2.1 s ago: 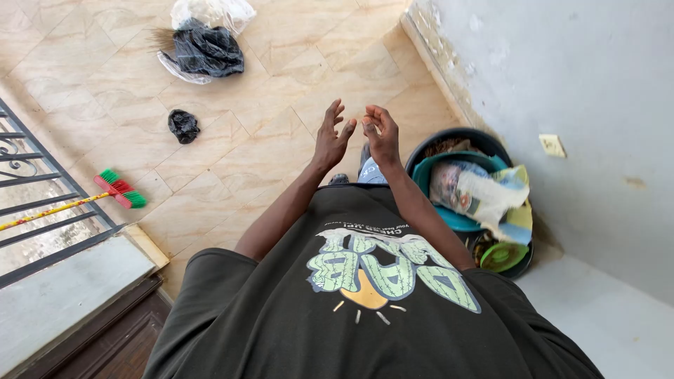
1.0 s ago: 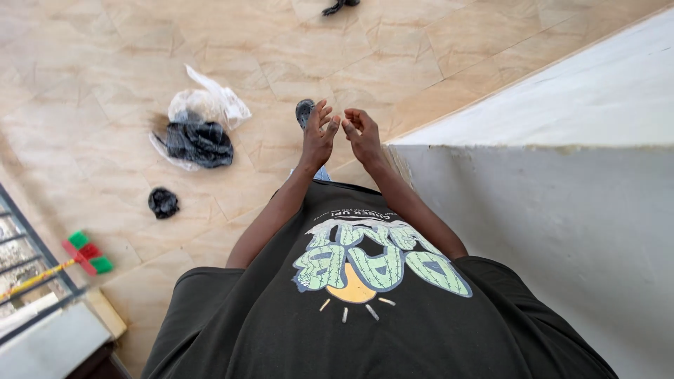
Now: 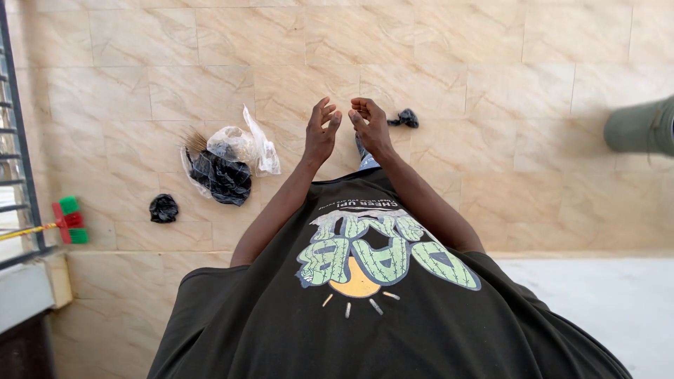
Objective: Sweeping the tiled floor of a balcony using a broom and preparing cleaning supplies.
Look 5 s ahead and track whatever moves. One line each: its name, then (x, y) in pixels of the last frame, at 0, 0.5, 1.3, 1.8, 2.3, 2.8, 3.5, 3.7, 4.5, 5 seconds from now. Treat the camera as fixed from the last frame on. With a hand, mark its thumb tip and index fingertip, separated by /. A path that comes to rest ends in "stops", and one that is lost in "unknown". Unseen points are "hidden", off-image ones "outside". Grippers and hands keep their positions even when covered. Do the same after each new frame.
yellow-handled broom with red and green head: (42, 228) (42, 228) (42, 228) (42, 228) (42, 228) (42, 228) (42, 228) (42, 228) outside (18, 257)
left hand: (341, 115)/(329, 99) (293, 74)/(276, 71) (141, 147)/(136, 151) (62, 153)/(64, 161) outside outside outside outside outside outside
right hand: (350, 111)/(353, 101) (310, 65)/(306, 60) (131, 135)/(130, 128) (53, 136)/(56, 134) outside outside outside outside outside outside

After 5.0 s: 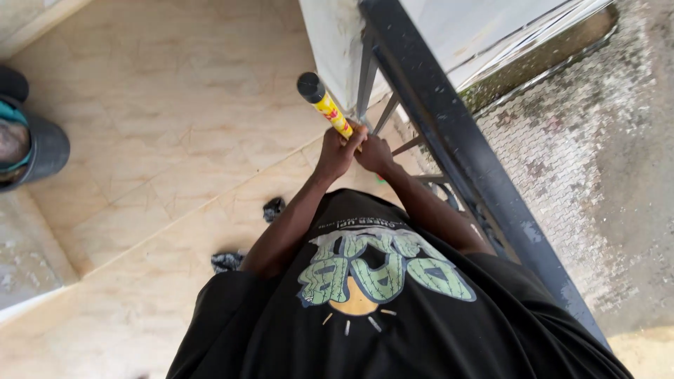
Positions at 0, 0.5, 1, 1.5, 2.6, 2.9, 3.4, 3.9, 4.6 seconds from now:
yellow-handled broom with red and green head: (337, 119) (332, 165) (301, 182) (272, 194) (252, 209) (288, 190) (288, 189) (296, 196) (288, 185)
left hand: (362, 129)/(362, 133) (324, 180)/(316, 184) (289, 212)/(270, 223) (240, 230)/(223, 239) (205, 239)/(198, 249) (260, 223)/(247, 233) (255, 224)/(241, 232) (267, 242)/(251, 244) (243, 208)/(238, 220)
right hand: (351, 150)/(355, 142) (333, 165)/(340, 161) (313, 176)/(311, 171) (293, 183)/(289, 177) (277, 198)/(273, 190) (313, 173)/(311, 162) (311, 177)/(310, 170) (316, 180)/(315, 173) (304, 172)/(314, 163)

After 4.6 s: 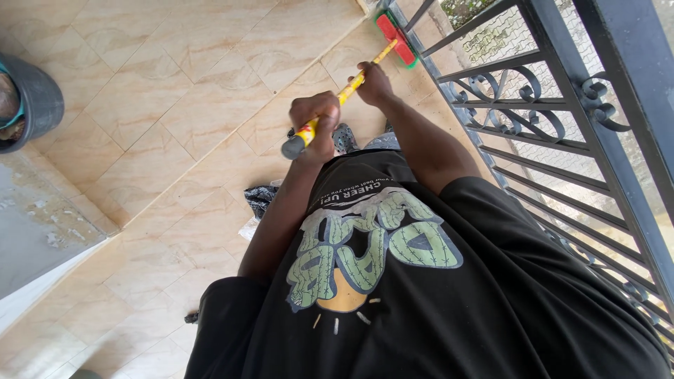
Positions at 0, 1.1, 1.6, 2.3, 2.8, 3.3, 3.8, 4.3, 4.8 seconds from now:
yellow-handled broom with red and green head: (351, 88) (337, 95) (348, 103) (356, 117) (380, 135) (400, 177) (422, 216) (404, 216) (351, 265)
left hand: (334, 109)/(326, 127) (308, 122)/(305, 136) (334, 119)/(330, 131) (346, 157)/(337, 167) (391, 178)/(377, 182) (413, 212)/(401, 222) (462, 286)/(447, 288) (424, 274)/(417, 282) (368, 350)/(365, 346)
right hand: (351, 78)/(361, 65) (344, 86)/(344, 72) (355, 99)/(356, 93) (357, 111)/(358, 102) (375, 127)/(377, 119) (393, 162)/(393, 154) (398, 190)/(401, 181) (393, 185)/(392, 180) (344, 230)/(342, 225)

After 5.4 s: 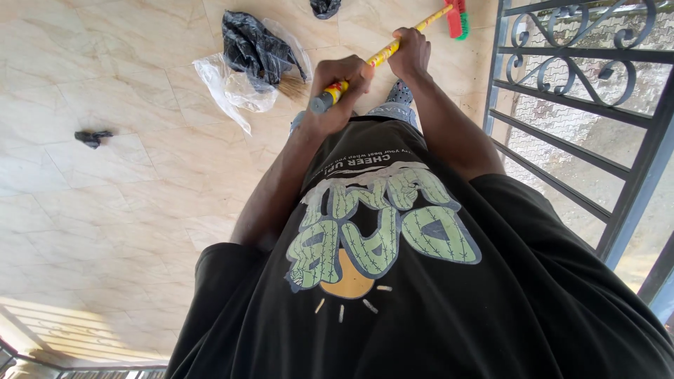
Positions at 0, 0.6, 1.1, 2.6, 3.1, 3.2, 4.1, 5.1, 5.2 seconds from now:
yellow-handled broom with red and green head: (383, 54) (259, 57) (259, 65) outside outside outside outside outside outside
small round crumpled black plastic bag: (325, 7) (265, 22) (284, 13) stops
left hand: (374, 71)/(359, 88) (209, 60)/(222, 99) (214, 117)/(223, 136) outside outside outside outside outside outside
right hand: (393, 46)/(395, 38) (270, 56)/(273, 52) (275, 49)/(277, 47) outside outside outside outside outside outside

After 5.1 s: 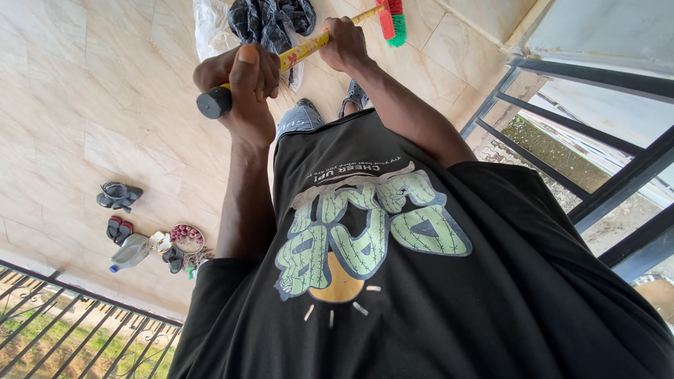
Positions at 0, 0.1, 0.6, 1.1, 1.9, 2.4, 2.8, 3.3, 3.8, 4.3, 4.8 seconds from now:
yellow-handled broom with red and green head: (305, 48) (299, 53) (339, 63) (312, 32) outside outside outside outside outside outside outside
left hand: (244, 52)/(257, 98) (229, 59)/(247, 101) (281, 117)/(268, 127) (239, 15)/(231, 50) outside outside outside outside outside outside outside
right hand: (321, 40)/(326, 36) (318, 40)/(323, 35) (354, 55)/(361, 49) (337, 39)/(342, 38) outside outside outside outside outside outside outside

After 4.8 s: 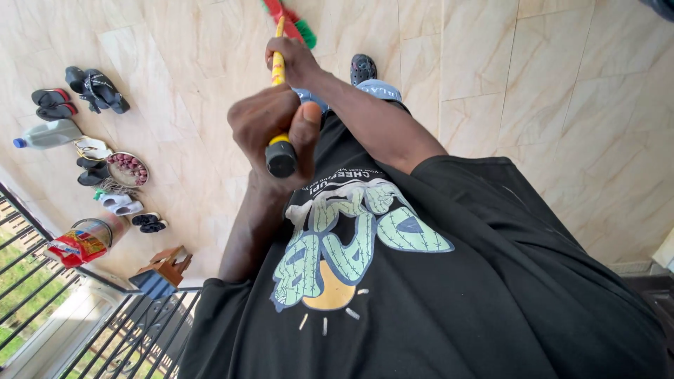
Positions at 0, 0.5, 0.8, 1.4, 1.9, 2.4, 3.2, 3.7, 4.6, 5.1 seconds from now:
yellow-handled broom with red and green head: (278, 69) (345, 49) outside outside outside outside outside outside outside outside
left hand: (308, 107)/(283, 136) (307, 76)/(294, 103) outside/(309, 35) outside outside outside outside outside unknown
right hand: (267, 61)/(270, 63) (355, 27)/(362, 31) outside outside outside outside outside outside outside outside

